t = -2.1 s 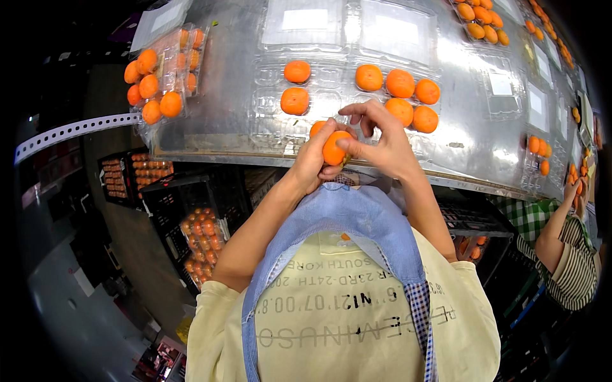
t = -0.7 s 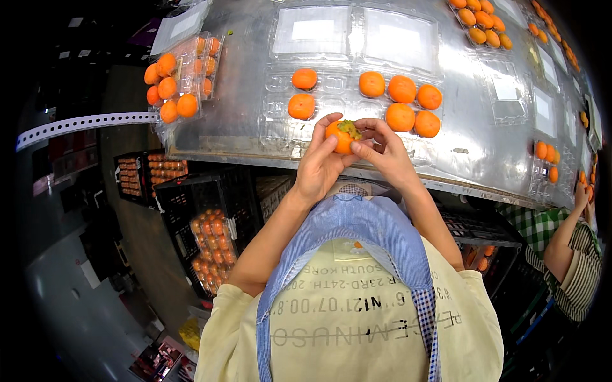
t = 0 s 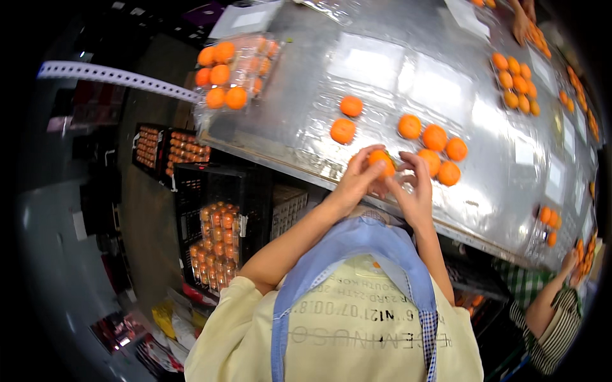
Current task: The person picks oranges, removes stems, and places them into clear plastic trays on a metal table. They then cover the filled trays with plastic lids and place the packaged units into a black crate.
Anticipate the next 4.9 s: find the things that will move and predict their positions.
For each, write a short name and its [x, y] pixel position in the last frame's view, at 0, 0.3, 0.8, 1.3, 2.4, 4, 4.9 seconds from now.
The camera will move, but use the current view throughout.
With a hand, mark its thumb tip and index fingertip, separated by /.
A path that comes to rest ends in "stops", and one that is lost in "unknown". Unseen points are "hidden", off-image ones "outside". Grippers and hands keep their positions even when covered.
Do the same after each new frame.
orange persimmon: [381, 164] [359, 159] [289, 135] [256, 137] [266, 132] [243, 70] [241, 71]
left hand: [383, 163]/[383, 150] [373, 165]/[368, 148] [280, 132]/[303, 124] [252, 130]/[275, 128] [267, 126]/[281, 126] [256, 107]/[262, 113] [293, 134]/[297, 138]
right hand: [385, 181]/[397, 156] [364, 180]/[365, 148] [303, 154]/[300, 122] [273, 156]/[269, 126] [271, 151]/[273, 122] [254, 78]/[251, 57] [365, 170]/[373, 149]

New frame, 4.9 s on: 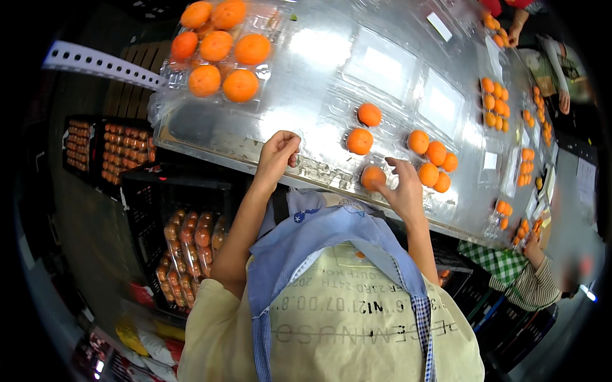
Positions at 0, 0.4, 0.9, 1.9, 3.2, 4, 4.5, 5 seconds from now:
orange persimmon: [373, 178] [377, 176] [395, 182] [421, 189] [396, 126] stops
reddish-orange persimmon: [369, 115] [369, 115] [369, 115] [369, 115] [369, 115] [369, 115] [365, 112] [381, 151]
left hand: [299, 137]/[300, 140] [336, 154]/[337, 156] [393, 200]/[391, 159] [409, 211]/[409, 173] [360, 162]/[358, 150] [345, 161]/[345, 152] [349, 164]/[349, 157] [352, 148]/[373, 155]
right hand: [378, 180]/[387, 160] [374, 188]/[379, 165] [405, 191]/[411, 163] [405, 206]/[415, 170] [383, 130]/[393, 109] [379, 115]/[374, 103] [359, 121]/[369, 102] [396, 157]/[379, 132]

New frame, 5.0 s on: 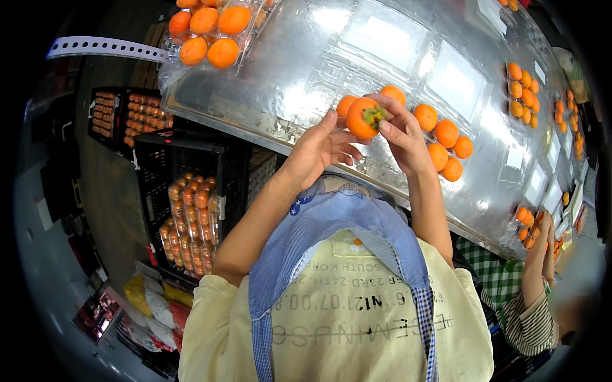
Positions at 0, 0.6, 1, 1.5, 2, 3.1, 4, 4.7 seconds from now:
reddish-orange persimmon: [364, 117] [360, 135] [369, 143] [370, 140] [359, 136] [367, 135] [368, 143] [381, 156]
left hand: [331, 112]/[361, 124] [356, 154]/[353, 116] [368, 164]/[362, 123] [372, 160]/[364, 119] [360, 154]/[359, 120] [363, 152]/[358, 122] [360, 140]/[357, 126] [386, 176]/[384, 139]
right hand: [379, 125]/[367, 99] [380, 151]/[373, 115] [372, 158]/[369, 121] [401, 127]/[379, 118] [355, 156]/[374, 121] [382, 139]/[358, 127] [382, 145]/[359, 134] [392, 158]/[375, 146]

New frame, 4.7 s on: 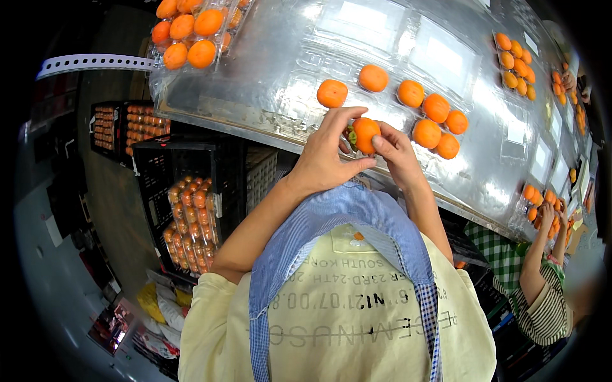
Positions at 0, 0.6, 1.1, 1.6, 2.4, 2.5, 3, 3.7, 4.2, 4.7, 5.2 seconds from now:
reddish-orange persimmon: [364, 135] [377, 146] [399, 149] [389, 150] hidden hidden hidden [384, 150] stops
orange persimmon: [332, 94] [332, 94] [332, 94] [332, 94] [332, 94] [331, 93] [337, 109] [351, 134] [361, 134] [361, 141] [360, 141]
left hand: [371, 155]/[365, 116] [381, 170]/[382, 124] [390, 162]/[396, 126] [359, 132]/[356, 114] [323, 123]/[322, 111] [320, 124]/[319, 112] [307, 108]/[324, 106] [345, 134]/[352, 119] [365, 155]/[361, 114] [366, 163]/[359, 120] [362, 161]/[360, 124]
right hand: [376, 135]/[360, 127] [405, 135]/[386, 131] [389, 160]/[401, 135] [385, 163]/[395, 138] [340, 118]/[347, 85] [333, 111]/[337, 80] [335, 131]/[345, 89] [370, 110]/[363, 109] [376, 134]/[363, 121] [379, 126]/[366, 134] [366, 133]/[358, 133]

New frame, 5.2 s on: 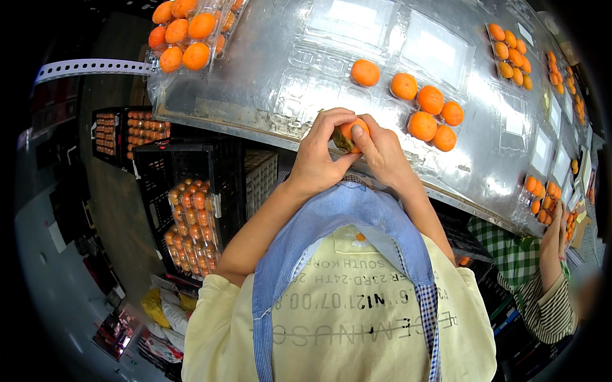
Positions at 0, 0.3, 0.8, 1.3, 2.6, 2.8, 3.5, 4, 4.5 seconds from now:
orange persimmon: [365, 73] [365, 73] [365, 73] [365, 73] hidden hidden hidden [365, 73] [346, 57]
orange persimmon: [352, 135] [348, 136] [331, 134] [334, 142] [145, 65] [151, 62] stops
left hand: [356, 155]/[352, 117] [359, 159]/[348, 116] [328, 146]/[338, 111] [331, 143]/[343, 118] [198, 72]/[200, 71] [202, 67]/[205, 68] [189, 77]/[203, 73] [229, 91]/[232, 89] [264, 87]/[265, 71]
right hand: [357, 125]/[351, 127] [368, 120]/[352, 133] [363, 128]/[352, 132] [358, 136]/[357, 129] [155, 70]/[150, 47] [161, 67]/[156, 48] [223, 27]/[223, 9] [375, 89]/[370, 61] [356, 60]/[361, 53]

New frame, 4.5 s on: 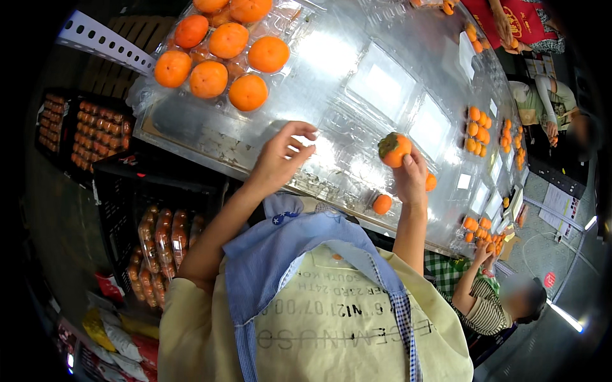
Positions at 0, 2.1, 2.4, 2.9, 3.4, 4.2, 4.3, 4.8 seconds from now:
orange persimmon: [395, 150] [338, 169] [336, 162] [335, 168] [337, 172] [338, 167] [338, 168] [320, 148]
left hand: [312, 151]/[314, 131] [335, 182]/[342, 149] [338, 186]/[336, 143] [335, 186]/[340, 150] [339, 182]/[335, 155] [338, 186]/[340, 147] [338, 187]/[342, 148] [302, 137]/[324, 142]
right hand: [403, 156]/[393, 137] [342, 165]/[341, 143] [360, 147]/[338, 149] [351, 160]/[335, 147] [352, 154]/[333, 155] [369, 153]/[333, 146] [369, 154]/[333, 147] [329, 175]/[344, 147]

